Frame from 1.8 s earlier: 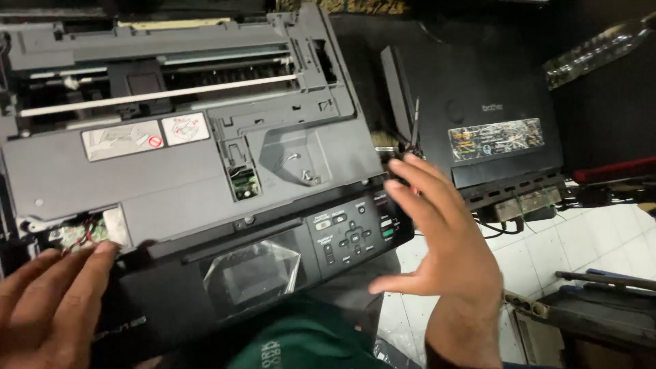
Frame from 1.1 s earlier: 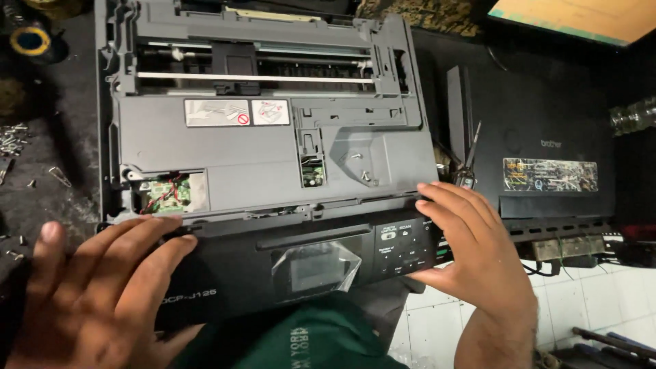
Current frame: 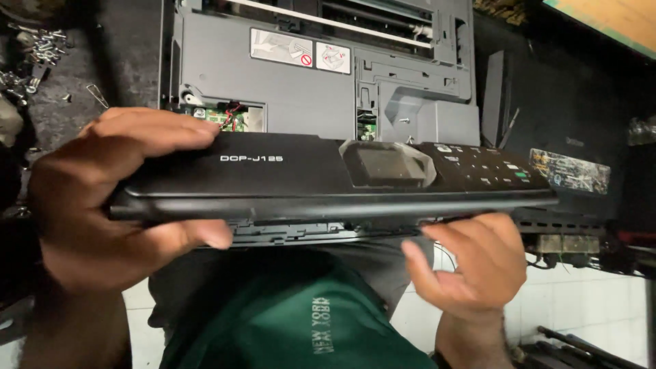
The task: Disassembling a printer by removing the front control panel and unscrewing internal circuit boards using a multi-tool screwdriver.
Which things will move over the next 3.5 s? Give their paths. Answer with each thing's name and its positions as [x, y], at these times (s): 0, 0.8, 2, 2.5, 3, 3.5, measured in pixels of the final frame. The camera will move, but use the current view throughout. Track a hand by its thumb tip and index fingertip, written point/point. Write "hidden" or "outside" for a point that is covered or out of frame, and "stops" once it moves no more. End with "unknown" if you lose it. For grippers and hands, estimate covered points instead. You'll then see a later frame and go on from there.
black printer control panel (DCP-J125): [333, 176] [329, 172] [325, 169] [327, 167] [323, 170] [316, 172]
left hand: [239, 242]/[204, 139] [249, 209]/[205, 136] [240, 198]/[202, 125] [240, 195]/[203, 125] [243, 192]/[202, 124] [246, 194]/[196, 125]
right hand: [410, 243]/[430, 234] [359, 222]/[390, 235] [382, 227]/[374, 226] [382, 224]/[370, 226] [334, 227]/[343, 231] [280, 199]/[268, 171]

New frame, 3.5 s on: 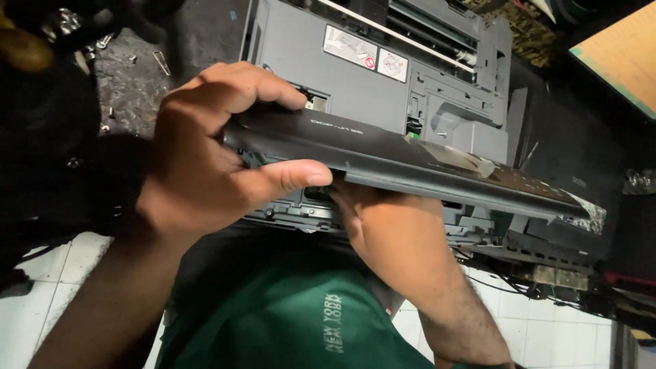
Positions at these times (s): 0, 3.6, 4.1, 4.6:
black printer control panel (DCP-J125): [400, 162] [606, 182] [589, 167] [591, 163]
right hand: [335, 187]/[328, 159] [615, 222]/[636, 192] [593, 206]/[625, 179] [580, 199]/[625, 176]

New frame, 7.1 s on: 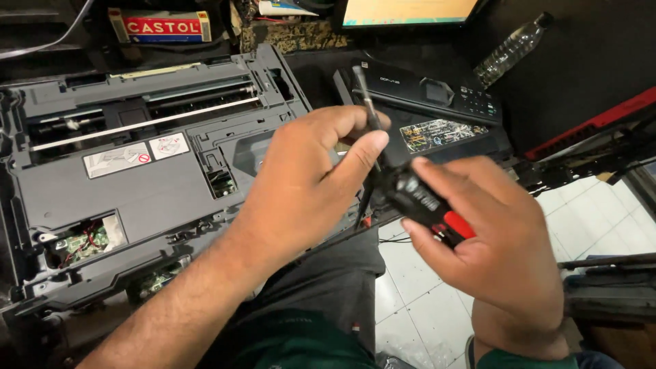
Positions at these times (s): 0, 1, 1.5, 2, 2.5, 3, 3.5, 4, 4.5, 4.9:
red and black 8-in-one screwdriver: [418, 200] [437, 164] [464, 162] [451, 168] [447, 170] [438, 165] [431, 162] [438, 164] [437, 166] [425, 165]
left hand: [383, 139]/[382, 157] [388, 143]/[396, 145] [377, 190]/[388, 186] [374, 189]/[387, 179] [376, 196]/[382, 184] [372, 195]/[382, 185] [343, 171]/[347, 184] [365, 161]/[372, 154] [410, 191]/[396, 168] [411, 195]/[390, 166]
right hand: [408, 215]/[420, 166] [397, 164]/[384, 102] [445, 147]/[447, 127] [423, 159]/[427, 132] [419, 159]/[415, 142] [431, 143]/[436, 112] [425, 134]/[437, 120] [448, 153]/[435, 131] [450, 158]/[421, 143] [421, 126]/[433, 121]

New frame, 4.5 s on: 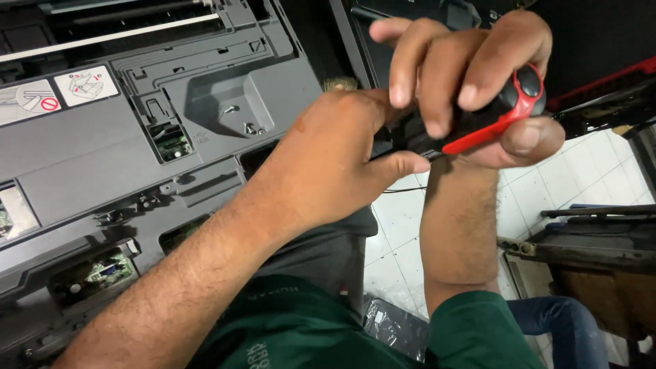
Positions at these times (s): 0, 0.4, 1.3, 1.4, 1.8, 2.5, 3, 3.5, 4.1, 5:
red and black 8-in-one screwdriver: [466, 128] [450, 126] [450, 105] [445, 106] [440, 162] [459, 100] [457, 118] [450, 108] [447, 91] [458, 89]
left hand: [431, 167]/[413, 131] [431, 171]/[405, 129] [433, 167]/[398, 126] [434, 173]/[383, 130] [446, 184]/[459, 130] [439, 148]/[461, 83] [446, 182]/[457, 91] [455, 185]/[454, 78] [439, 177]/[451, 79] [433, 161]/[426, 82]
right hand: [512, 133]/[468, 105] [475, 76]/[491, 66] [482, 117]/[443, 36] [437, 86]/[472, 52] [471, 165]/[431, 146] [518, 87]/[459, 60] [474, 111]/[460, 52] [430, 130]/[472, 74] [425, 117]/[464, 25] [457, 124]/outside

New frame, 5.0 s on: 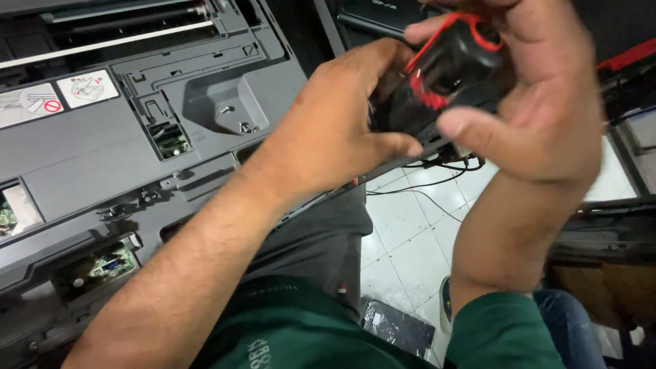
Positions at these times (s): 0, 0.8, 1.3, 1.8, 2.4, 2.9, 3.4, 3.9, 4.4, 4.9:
red and black 8-in-one screwdriver: [436, 82] [419, 89] [437, 95] [438, 96] [443, 108] [447, 114] [446, 114] [451, 105] [460, 96] [513, 100]
left hand: [418, 151]/[408, 78] [417, 157]/[407, 97] [416, 162]/[411, 99] [428, 144]/[397, 91] [310, 155]/[327, 158] [352, 173]/[341, 158] [330, 162]/[342, 164] [335, 170]/[343, 173] [349, 171]/[340, 170] [336, 169]/[346, 172]
right hand: [436, 113]/[460, 1] [445, 90]/[460, 44] [484, 88]/[468, 30] [494, 90]/[455, 22] [520, 102]/[481, 49] [549, 88]/[505, 21] [547, 84]/[504, 17] [544, 61]/[507, 12] [581, 61]/[513, 15] outside/[609, 33]

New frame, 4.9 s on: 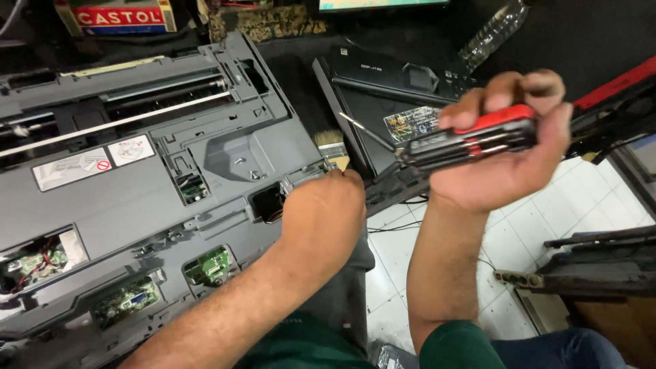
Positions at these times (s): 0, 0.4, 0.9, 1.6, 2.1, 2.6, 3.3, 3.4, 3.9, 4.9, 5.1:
red and black 8-in-one screwdriver: [463, 141] [493, 121] [448, 115] [261, 221] [255, 229] [248, 240] [215, 263] [226, 261] [209, 251] [187, 251] [169, 282]
left hand: [332, 205]/[341, 207] [263, 158]/[249, 170] [228, 166]/[212, 196] [214, 274]/[219, 264] [204, 269]/[230, 255] [201, 292]/[216, 271] [205, 301]/[202, 266] [191, 302]/[205, 282] [164, 300]/[192, 303] [241, 291]/[190, 245] [173, 309]/[186, 266]
right hand: [563, 110]/[523, 91] [583, 117]/[540, 86] [542, 108]/[505, 69] [305, 184]/[259, 166] [246, 203]/[223, 192] [222, 218]/[183, 209] [86, 240]/[187, 258] [124, 233]/[165, 251] [165, 222]/[194, 261] [198, 305]/[184, 194] [208, 322]/[161, 190]

